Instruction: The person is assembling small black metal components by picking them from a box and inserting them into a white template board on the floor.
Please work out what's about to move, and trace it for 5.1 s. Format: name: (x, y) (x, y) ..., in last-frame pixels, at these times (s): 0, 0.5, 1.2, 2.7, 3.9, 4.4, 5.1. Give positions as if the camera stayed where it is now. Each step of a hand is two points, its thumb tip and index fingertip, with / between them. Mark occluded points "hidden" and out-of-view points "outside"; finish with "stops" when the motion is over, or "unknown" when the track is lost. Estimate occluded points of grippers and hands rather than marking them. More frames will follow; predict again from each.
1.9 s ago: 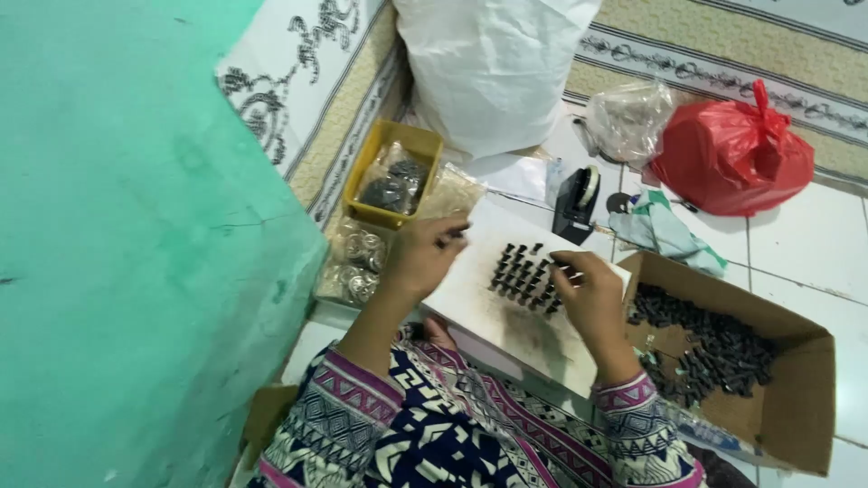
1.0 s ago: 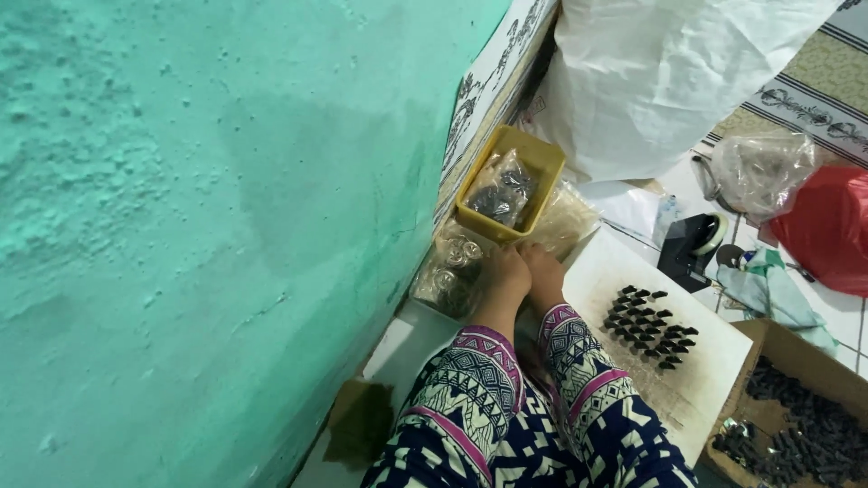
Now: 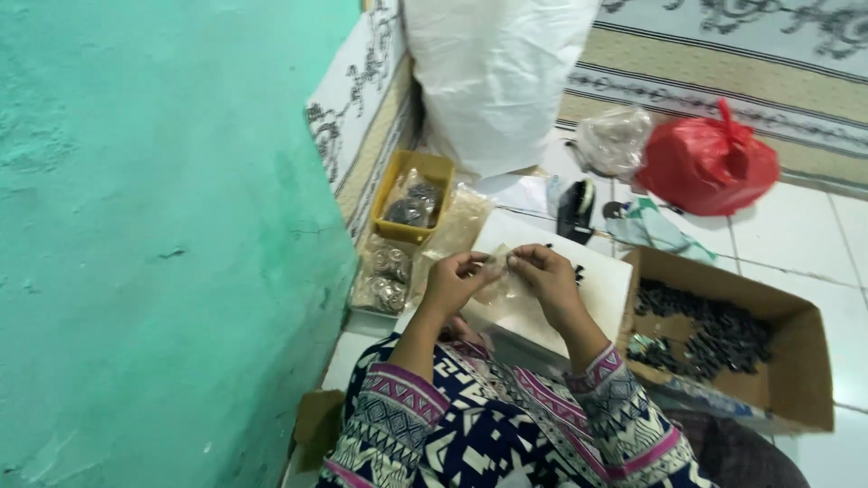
small clear plastic bag: (494, 281) (580, 367) (588, 351) (576, 341) (565, 324) stops
left hand: (498, 273)/(491, 261) (577, 340)/(572, 333) (566, 340)/(560, 332) (554, 350)/(554, 329) (541, 332)/(548, 328) (541, 314)/(543, 308) (544, 311)/(541, 306)
right hand: (511, 265)/(513, 256) (577, 358)/(583, 346) (610, 342)/(603, 337) (575, 370)/(575, 314) (559, 338)/(561, 307) (564, 301)/(566, 249) (569, 293)/(566, 273)

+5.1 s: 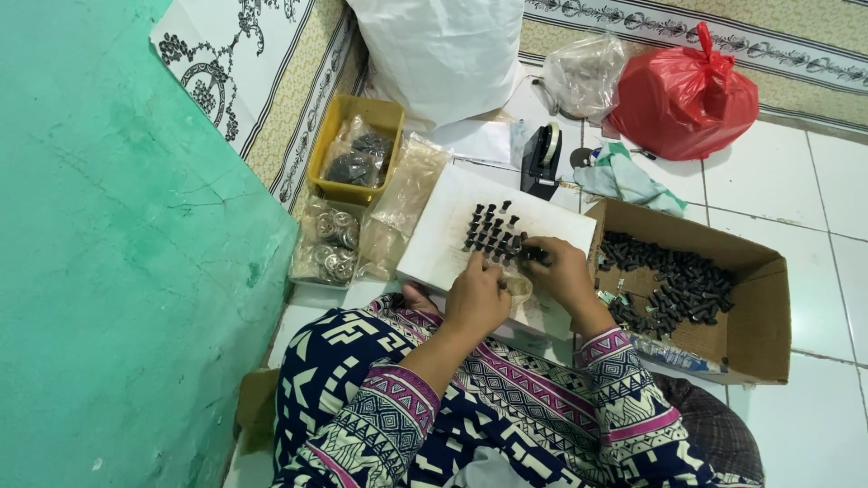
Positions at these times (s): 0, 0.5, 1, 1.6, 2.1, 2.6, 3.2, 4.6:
small clear plastic bag: (522, 298) (520, 293) (512, 284) (504, 274) (504, 264) (502, 265) (496, 271) (465, 247)
left hand: (499, 290)/(496, 283) (501, 292)/(497, 282) (501, 283)/(502, 266) (486, 280)/(492, 268) (486, 267)/(498, 251) (495, 274)/(494, 247) (495, 276)/(490, 245) (452, 256)/(461, 224)
right hand: (530, 265)/(527, 244) (523, 285)/(519, 254) (521, 277)/(516, 253) (499, 270)/(516, 212) (503, 256)/(503, 227) (523, 248)/(522, 231) (503, 266)/(503, 239) (476, 245)/(474, 221)

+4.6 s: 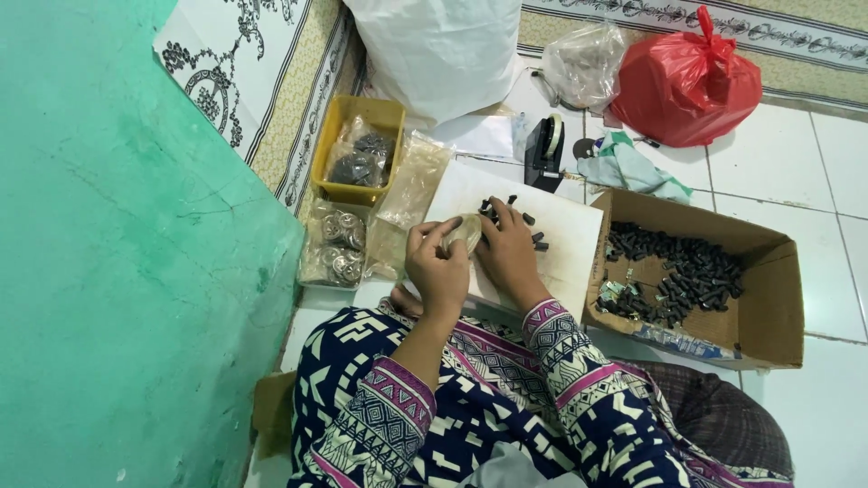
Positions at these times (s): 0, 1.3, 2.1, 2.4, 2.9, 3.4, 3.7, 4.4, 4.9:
small clear plastic bag: (467, 241) (476, 254) (483, 265) (475, 258) (483, 262) (489, 263) (476, 264) (480, 257) (469, 251)
bunch of small black components: (506, 217) (479, 221) (487, 223) (487, 223) (487, 223) (487, 223) (487, 223) (487, 223) (481, 216)
left hand: (454, 251)/(461, 218) (473, 264)/(466, 226) (467, 270)/(473, 249) (462, 267)/(468, 251) (463, 270)/(472, 248) (478, 270)/(478, 243) (475, 263)/(471, 240) (465, 262)/(470, 236) (457, 258)/(459, 237)
right hand: (478, 238)/(475, 215) (477, 238)/(485, 217) (524, 243)/(533, 220) (490, 259)/(490, 234) (511, 260)/(507, 250) (498, 239)/(506, 225) (474, 252)/(480, 234) (505, 226)/(505, 212) (476, 231)/(476, 204)

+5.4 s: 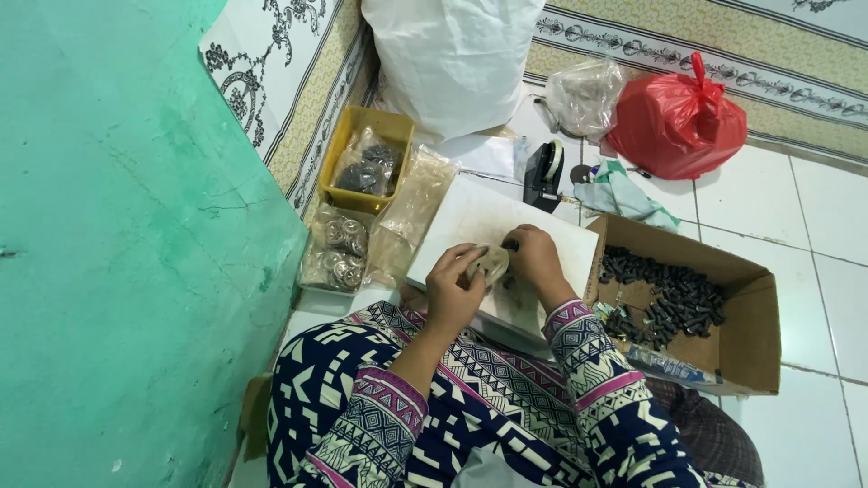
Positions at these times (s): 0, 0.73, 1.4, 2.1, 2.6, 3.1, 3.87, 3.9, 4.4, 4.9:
small clear plastic bag: (491, 266) (480, 274) (477, 269) (493, 278) (496, 280) (544, 308) (569, 348) (569, 347) (561, 321) (550, 281)
bunch of small black components: (511, 245) (485, 257) hidden hidden hidden hidden hidden hidden hidden (566, 315)
left hand: (476, 270)/(484, 248) (481, 273)/(477, 243) (463, 273)/(463, 248) (478, 278)/(485, 244) (479, 278)/(488, 250) (517, 289)/(527, 278) (577, 312)/(575, 304) (580, 314)/(578, 302) (553, 344)/(536, 331) (560, 292)/(536, 285)
right hand: (509, 250)/(506, 245) (483, 263)/(482, 244) (498, 297)/(488, 270) (515, 269)/(521, 255) (509, 262)/(514, 249) (571, 298)/(573, 289) (590, 344)/(599, 334) (592, 340)/(601, 334) (596, 317)/(602, 294) (570, 259)/(573, 248)

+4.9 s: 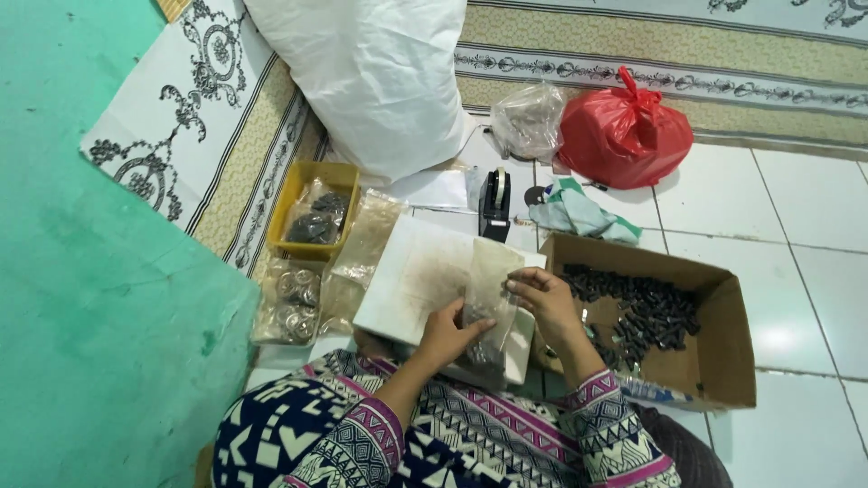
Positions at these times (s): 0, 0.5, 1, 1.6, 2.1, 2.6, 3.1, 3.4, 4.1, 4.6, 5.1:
bunch of small black components: (486, 352) (486, 348) (486, 347) (488, 339) (488, 332) (488, 333) (492, 322) (491, 319) stops
left hand: (495, 323)/(477, 318) (471, 284)/(472, 272) (450, 285)/(459, 286) (480, 295)/(467, 267) (464, 293)/(468, 288) (481, 299)/(474, 284) (480, 293)/(477, 273) (479, 294)/(477, 272) stops
right hand: (507, 287)/(511, 274) (509, 283)/(508, 276) (519, 282)/(507, 279) (502, 294)/(503, 281) (510, 305)/(495, 292) (504, 307)/(505, 305) (509, 209)/(511, 207) (501, 211)/(508, 214) (497, 209)/(512, 214) (501, 236)/(516, 232) (507, 236)/(515, 240)

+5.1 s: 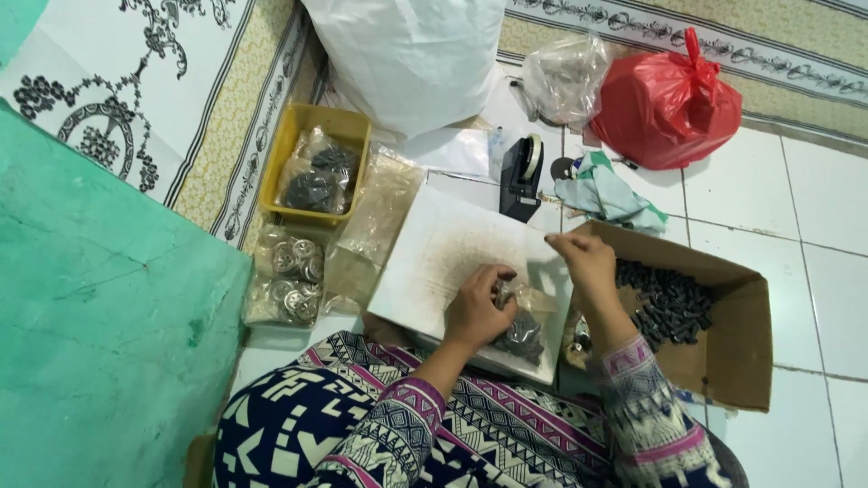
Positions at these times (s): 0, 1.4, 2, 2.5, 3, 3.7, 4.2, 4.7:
small clear plastic bag: (519, 327) (516, 330) (517, 328) (519, 330) (530, 365) (520, 335) (505, 340) (501, 348)
bunch of small black components: (519, 336) (514, 341) (516, 338) (520, 335) (539, 369) (528, 337) (508, 344) (504, 353)
left hand: (510, 300)/(510, 275) (509, 310)/(517, 279) (508, 310)/(515, 281) (513, 314)/(514, 283) (500, 359)/(494, 330) (499, 350)/(482, 334) (494, 352)/(485, 324) (495, 353)/(482, 322)
right hand: (551, 237)/(556, 241) (524, 312)/(531, 310) (527, 302)/(547, 288) (507, 348)/(538, 333) (518, 366)/(547, 358) (523, 348)/(548, 333) (525, 357)/(533, 332) (528, 352)/(519, 336)

